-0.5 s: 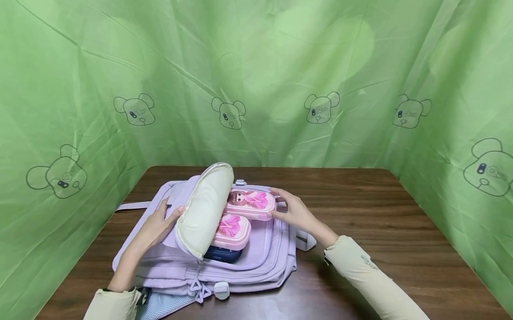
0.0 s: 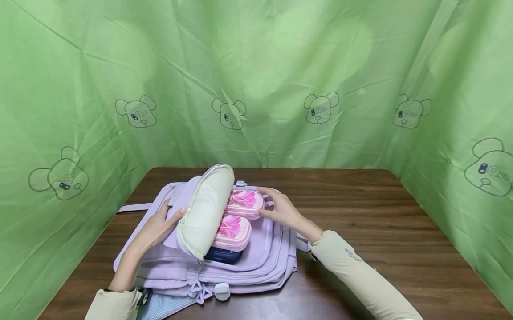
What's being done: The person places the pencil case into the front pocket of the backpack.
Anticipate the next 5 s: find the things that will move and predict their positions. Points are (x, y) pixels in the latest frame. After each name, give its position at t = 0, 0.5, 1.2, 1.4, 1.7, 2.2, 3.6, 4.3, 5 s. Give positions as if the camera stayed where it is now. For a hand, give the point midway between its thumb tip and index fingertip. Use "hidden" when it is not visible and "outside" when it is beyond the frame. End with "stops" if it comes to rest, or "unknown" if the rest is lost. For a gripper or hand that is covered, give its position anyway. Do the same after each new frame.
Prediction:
left hand: (172, 204) (171, 204) (172, 206) (172, 205) (172, 204) (173, 204) (171, 198) (208, 186) (247, 202)
right hand: (256, 201) (261, 200) (258, 198) (254, 197) (252, 197) (257, 203) (253, 209) (282, 209) (290, 214)

